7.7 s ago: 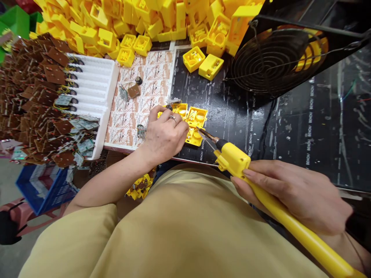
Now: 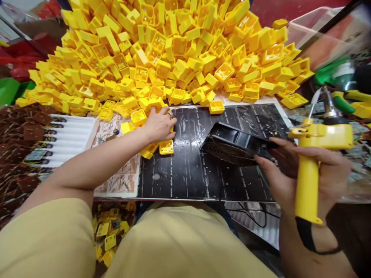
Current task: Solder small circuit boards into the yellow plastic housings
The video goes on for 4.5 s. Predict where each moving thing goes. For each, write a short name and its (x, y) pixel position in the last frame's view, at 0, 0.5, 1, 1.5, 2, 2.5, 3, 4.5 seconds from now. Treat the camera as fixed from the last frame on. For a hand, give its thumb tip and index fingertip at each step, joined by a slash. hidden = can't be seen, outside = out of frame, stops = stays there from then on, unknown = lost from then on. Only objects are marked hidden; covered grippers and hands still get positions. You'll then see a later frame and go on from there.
yellow soldering gun: hidden (230, 125) (164, 150) (178, 172) (180, 172) (186, 173) (193, 174) (146, 167)
black fume fan: hidden (188, 124) (176, 133) stops
yellow plastic housing: hidden (154, 158) (155, 162) (166, 183) (170, 183) (171, 180) stops
yellow plastic housing: hidden (137, 159) (140, 179) (151, 184) stops
yellow plastic housing: hidden hidden (140, 157) (134, 159) (122, 189) (120, 193) stops
brown circuit board with wired parts: (110, 138) (110, 138) (110, 138) (110, 138) (110, 138) (110, 138) (118, 140) (135, 176)
left hand: (175, 131)/(172, 123) (147, 148)/(145, 127) (143, 192)/(140, 168) (148, 176)/(148, 160) (130, 195)/(131, 176) (125, 166)/(127, 156) (111, 137)/(109, 137) (122, 180)/(125, 174)

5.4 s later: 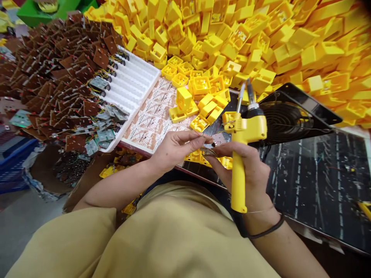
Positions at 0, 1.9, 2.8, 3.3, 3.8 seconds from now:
yellow soldering gun: (241, 145) (257, 197) (274, 188) (270, 187) (266, 186)
left hand: (215, 139)/(213, 143) (185, 146)/(186, 148) (185, 145)/(184, 146) (188, 146)/(186, 147) (187, 147)/(185, 149)
right hand: (204, 157)/(217, 148) (250, 197)/(243, 193) (260, 191)/(275, 176) unknown

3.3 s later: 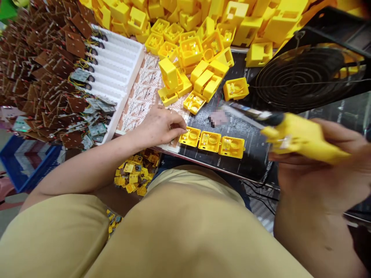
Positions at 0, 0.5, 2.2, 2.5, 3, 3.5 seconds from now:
yellow soldering gun: (275, 170) (271, 168) hidden (314, 161) (328, 168) (295, 149)
left hand: (182, 130)/(181, 132) (181, 132)/(180, 134) (177, 137)/(176, 139) (178, 136)/(176, 138) unknown

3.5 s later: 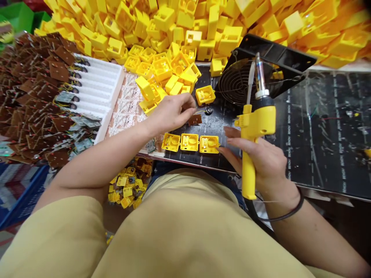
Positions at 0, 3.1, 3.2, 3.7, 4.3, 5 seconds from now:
yellow soldering gun: (250, 139) (240, 174) (233, 173) (247, 173) stops
left hand: (192, 109)/(192, 110) (178, 137)/(176, 140) (177, 138)/(176, 140) (178, 137)/(175, 139) (179, 138)/(178, 139) (173, 139)/(175, 142)
right hand: (217, 147)/(224, 141) (225, 177)/(229, 175) (220, 174)/(226, 174) (241, 178)/(238, 171) (233, 170)/(237, 154) (237, 175)/(235, 162)

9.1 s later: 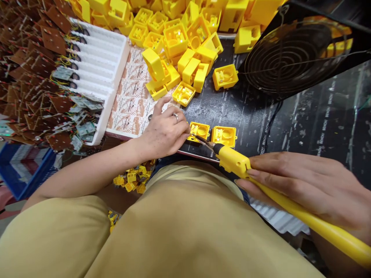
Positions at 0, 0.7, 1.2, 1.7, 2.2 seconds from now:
brown circuit board with wired parts: hidden hidden hidden (66, 87) (142, 64)
left hand: (187, 131)/(184, 135) (190, 131)/(184, 136) (197, 140)/(214, 130) (74, 79)/(76, 87) (151, 48)/(150, 55)

